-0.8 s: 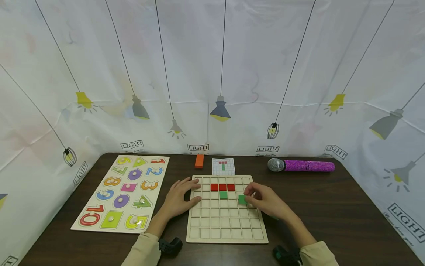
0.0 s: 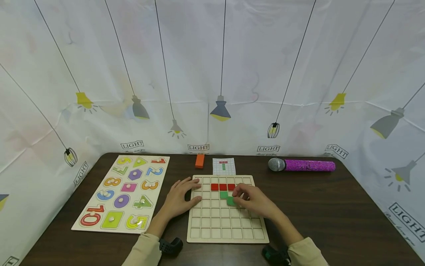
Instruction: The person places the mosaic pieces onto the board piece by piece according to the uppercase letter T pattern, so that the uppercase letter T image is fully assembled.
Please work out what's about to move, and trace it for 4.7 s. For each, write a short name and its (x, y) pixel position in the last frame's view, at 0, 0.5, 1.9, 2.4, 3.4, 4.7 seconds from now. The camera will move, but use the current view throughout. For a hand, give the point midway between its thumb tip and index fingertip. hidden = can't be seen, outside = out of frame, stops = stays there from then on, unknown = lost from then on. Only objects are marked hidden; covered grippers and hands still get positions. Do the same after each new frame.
green square mosaic tile: (275, 215) (275, 215) (275, 215) (275, 215) (275, 215) (273, 203)
right hand: (240, 196) (236, 196) (236, 198) (248, 197) (271, 200) (277, 198)

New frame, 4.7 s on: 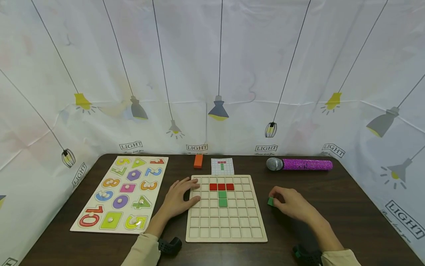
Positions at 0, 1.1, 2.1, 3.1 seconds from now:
green square mosaic tile: (272, 202) (254, 199) (237, 203) hidden
right hand: (275, 197) (258, 192) (244, 198) unknown

